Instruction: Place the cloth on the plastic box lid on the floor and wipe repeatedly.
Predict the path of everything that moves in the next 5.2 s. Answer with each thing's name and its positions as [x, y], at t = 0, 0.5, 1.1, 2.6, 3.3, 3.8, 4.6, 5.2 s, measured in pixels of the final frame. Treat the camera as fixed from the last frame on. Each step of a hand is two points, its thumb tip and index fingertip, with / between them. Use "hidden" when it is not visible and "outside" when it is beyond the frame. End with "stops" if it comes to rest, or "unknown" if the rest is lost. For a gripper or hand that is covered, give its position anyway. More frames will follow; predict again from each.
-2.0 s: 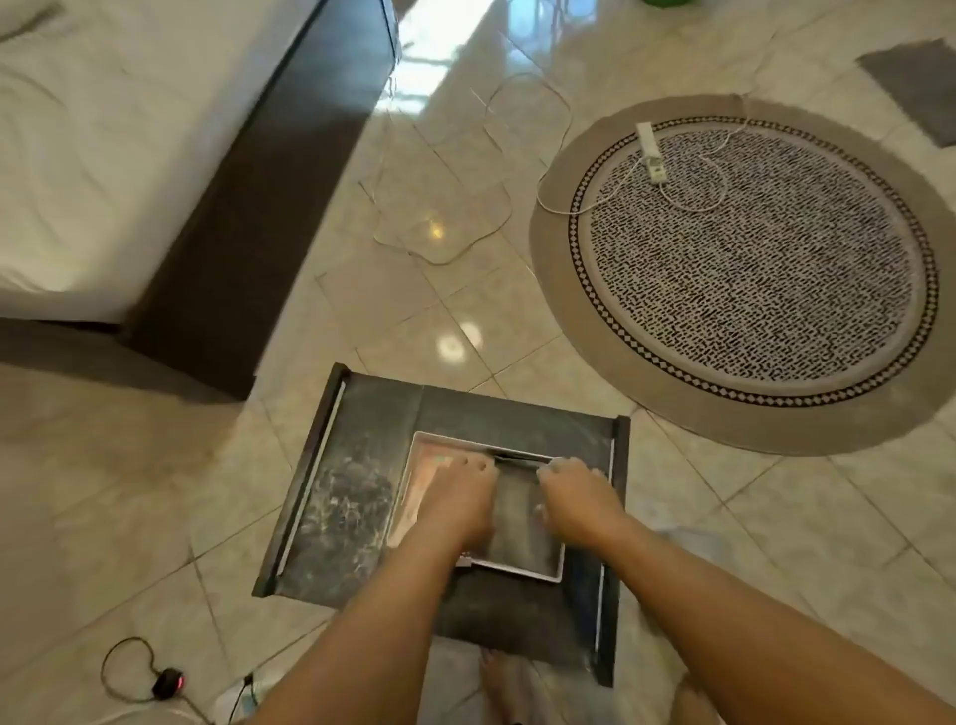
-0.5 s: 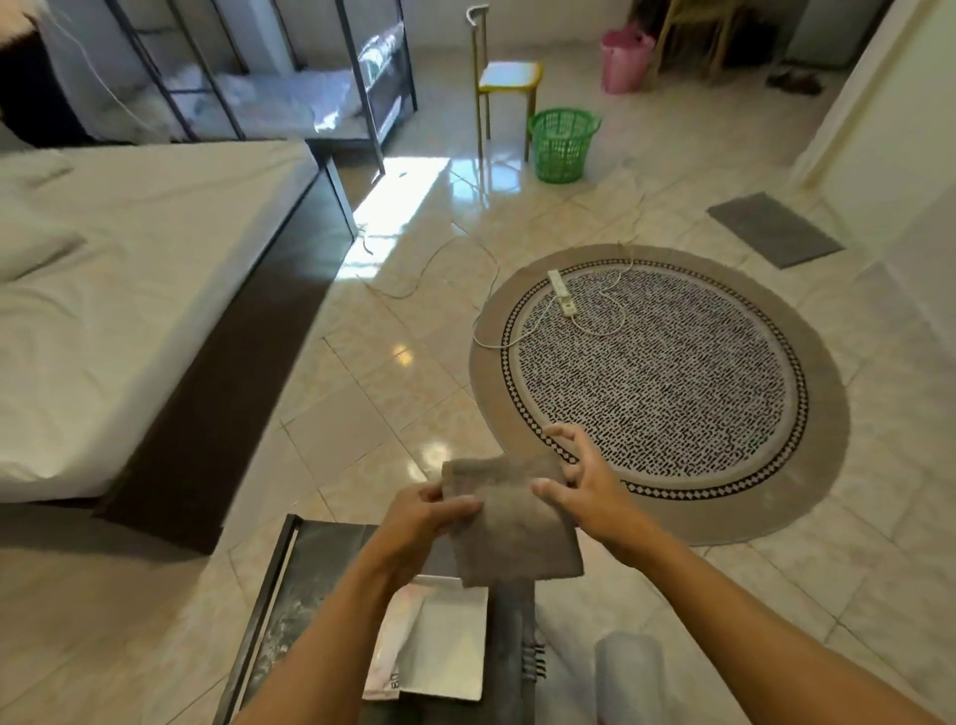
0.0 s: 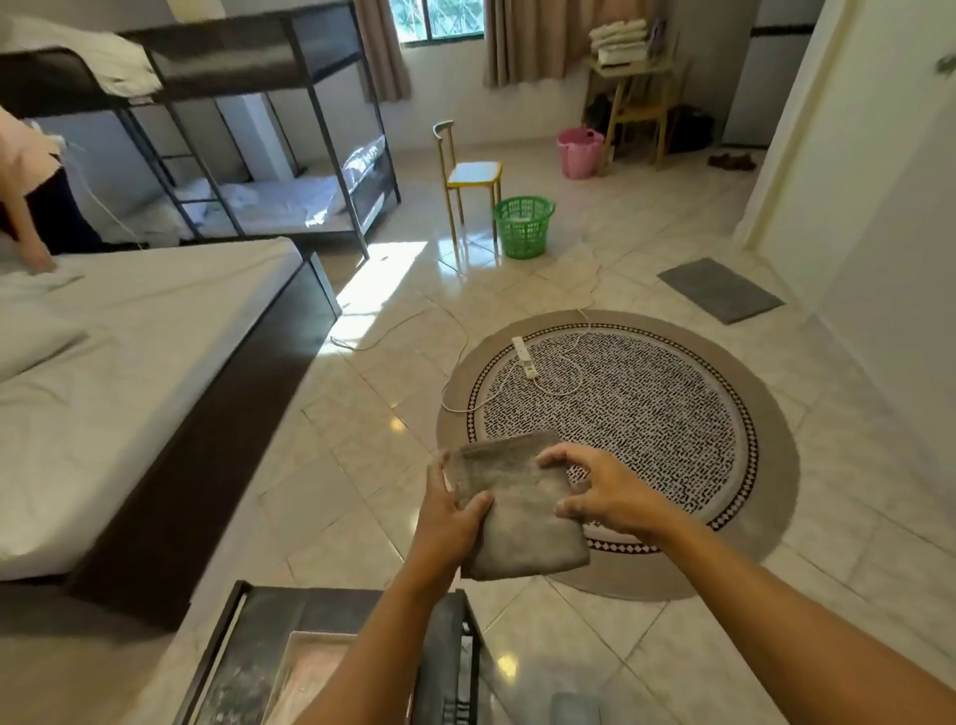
folded gray cloth: [517, 507] [561, 587] outside outside outside outside outside outside
small plastic box with lid: [575, 712] [575, 712] [575, 712] [575, 712] outside stops
left hand: [490, 494]/[463, 447] [555, 608]/[537, 549] outside/[544, 698] outside outside outside outside outside
right hand: [560, 519]/[534, 467] [594, 610]/[572, 551] outside/[582, 702] outside/[608, 720] outside stops

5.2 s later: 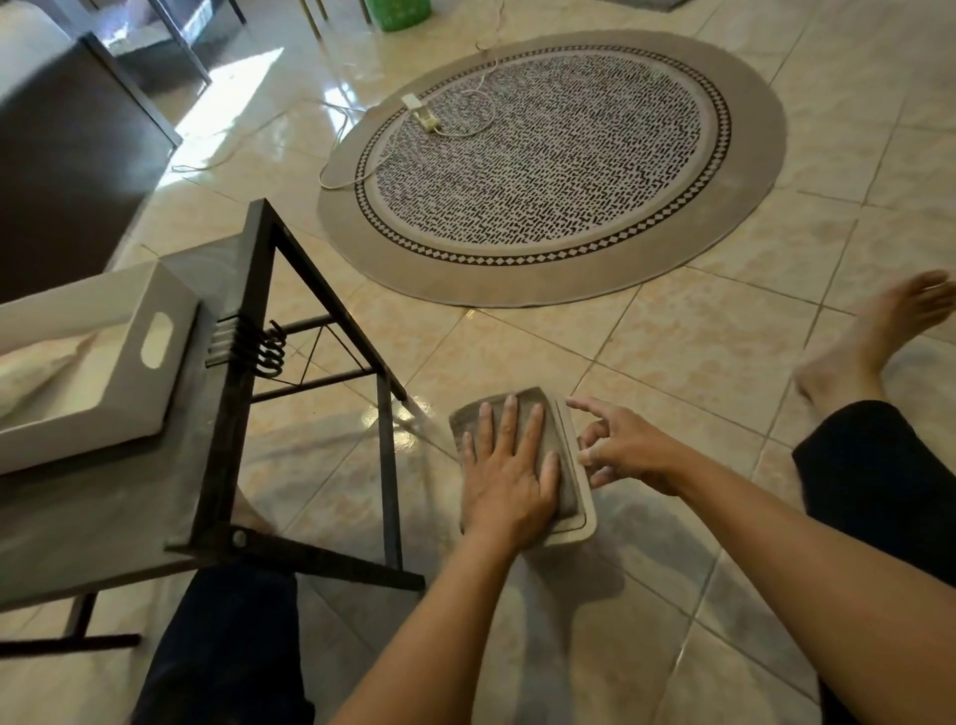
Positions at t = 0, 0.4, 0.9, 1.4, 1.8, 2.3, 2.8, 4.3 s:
folded gray cloth: [512, 462] [512, 485] [528, 502] [521, 494] [528, 488] [511, 468] [511, 447] [491, 499]
left hand: [551, 449]/[531, 398] [550, 475]/[526, 423] [576, 498]/[566, 441] [572, 496]/[549, 436] [570, 482]/[565, 428] [549, 462]/[531, 409] [550, 440]/[537, 388] [523, 500]/[504, 443]
right hand: [582, 460]/[566, 397] [585, 474]/[568, 404] [590, 477]/[563, 408] [586, 474]/[561, 408] [590, 475]/[563, 409] [576, 468]/[556, 403] [572, 452]/[548, 392] [566, 458]/[546, 402]

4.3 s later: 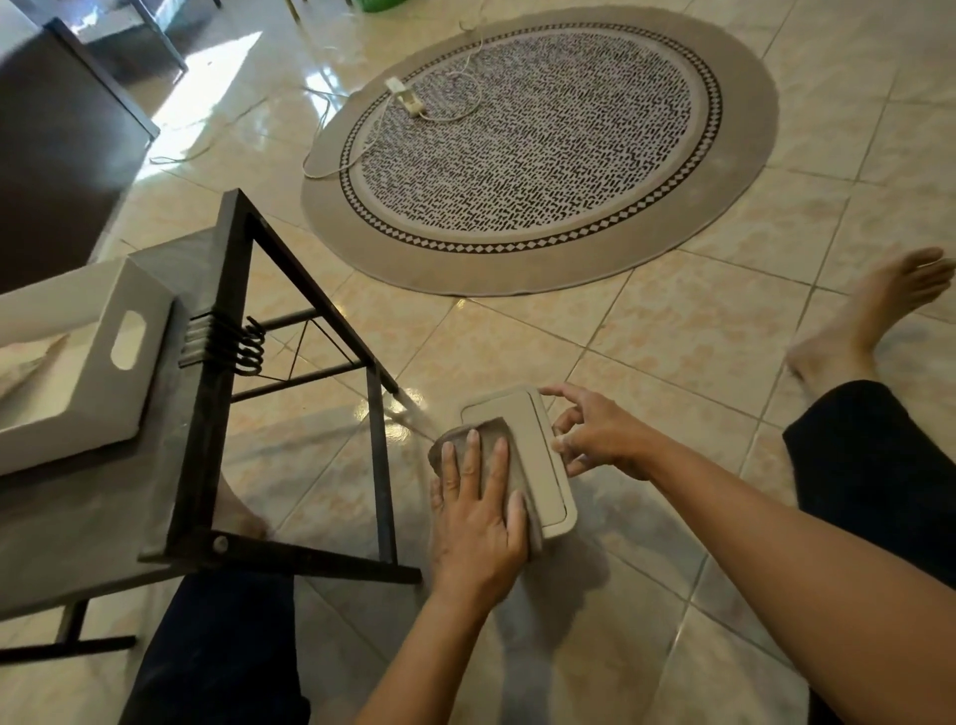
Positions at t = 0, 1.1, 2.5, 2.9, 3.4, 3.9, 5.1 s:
folded gray cloth: [484, 492] [511, 461] [479, 459] [501, 502] [475, 484] [501, 479] [507, 470]
small plastic box with lid: [515, 469] [517, 472] [513, 474] [512, 473] [508, 460] [508, 471] [488, 484]
left hand: [516, 492]/[496, 435] [554, 453]/[536, 396] [503, 448]/[478, 400] [549, 487]/[519, 436] [525, 504]/[528, 446] [556, 468]/[541, 413] [553, 460]/[526, 402]
right hand: [559, 448]/[538, 391] [569, 455]/[543, 392] [559, 457]/[544, 395] [553, 477]/[564, 420] [562, 411]/[526, 383] [583, 447]/[548, 402] [569, 461]/[539, 413]

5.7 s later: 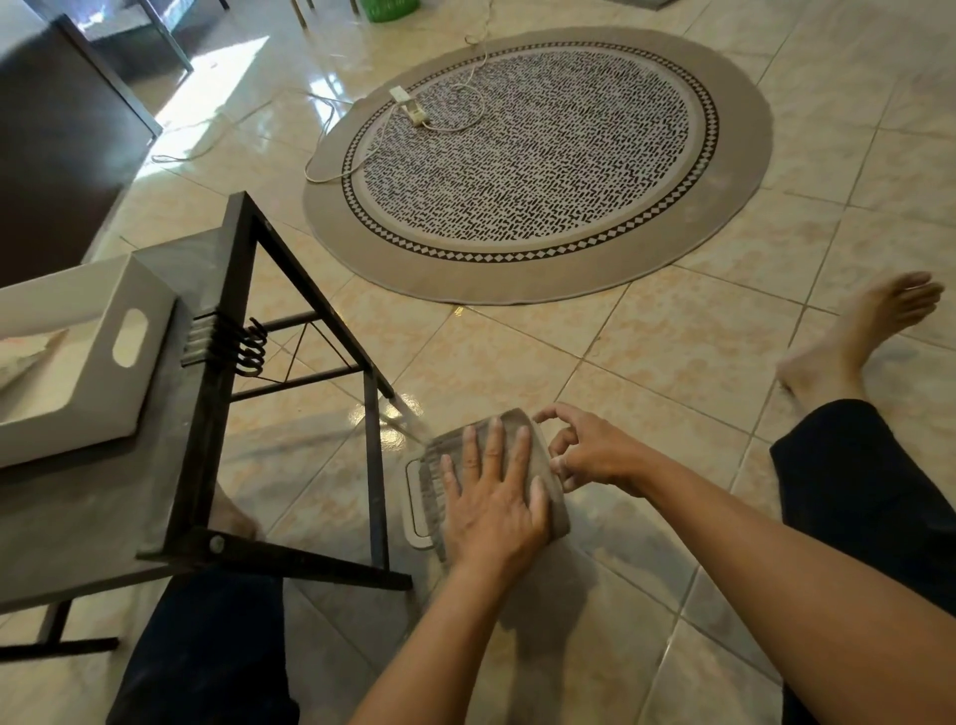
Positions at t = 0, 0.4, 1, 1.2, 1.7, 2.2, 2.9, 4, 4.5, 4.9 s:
folded gray cloth: [494, 486] [446, 505] [481, 499] [497, 493] [451, 477] [422, 488] [457, 477] [464, 479] [475, 481] [483, 480]
small plastic box with lid: [480, 490] [480, 481] [475, 483] [476, 482] [472, 473] [473, 476] [472, 473] [488, 466] [502, 470] [504, 473]
left hand: [538, 473]/[516, 417] [486, 482]/[446, 433] [532, 496]/[510, 437] [547, 484]/[532, 427] [485, 450]/[463, 404] [454, 465]/[426, 420] [487, 453]/[470, 405] [503, 478]/[495, 424] [516, 472]/[510, 419] [534, 461]/[513, 407]
right hand: [561, 469]/[531, 426] [557, 466]/[531, 424] [553, 471]/[528, 424] [552, 475]/[526, 425] [549, 472]/[524, 417] [545, 466]/[524, 418] [547, 470]/[527, 403] [563, 440]/[571, 392] [553, 437]/[530, 413] [548, 449]/[529, 435]

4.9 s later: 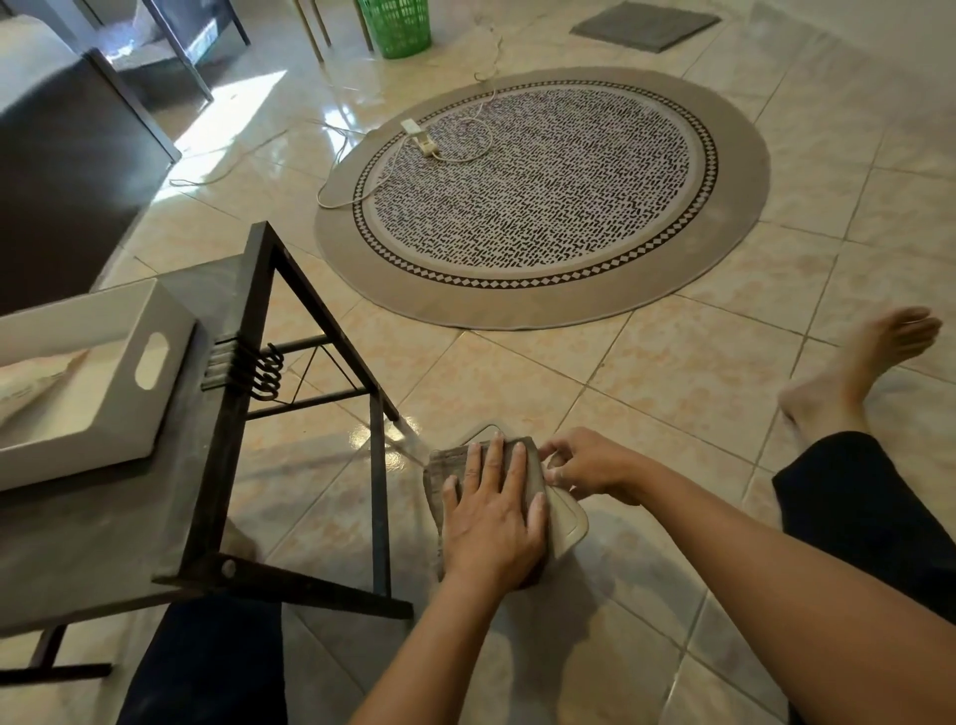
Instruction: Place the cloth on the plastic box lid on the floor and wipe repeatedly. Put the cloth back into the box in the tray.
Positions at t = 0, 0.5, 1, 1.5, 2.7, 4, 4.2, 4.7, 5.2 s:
folded gray cloth: [487, 508] [476, 515] [478, 503] [456, 509] [461, 493] [472, 461] [436, 469] [156, 373] outside
small plastic box with lid: [508, 501] [499, 511] [497, 517] [495, 517] [491, 515] [520, 480] stops
left hand: [538, 490]/[517, 434] [510, 497]/[497, 439] [511, 476]/[491, 426] [483, 483]/[462, 433] [496, 465]/[473, 419] [451, 459]/[441, 454] [434, 445]/[419, 435] [103, 385]/[60, 363] outside
right hand: [552, 477]/[532, 463] [541, 494]/[517, 439] [541, 500]/[516, 437] [537, 505]/[516, 439] [534, 502]/[511, 433] [566, 473]/[547, 411] [537, 431]/[550, 379] [243, 362]/[161, 281] [54, 353]/[28, 338]

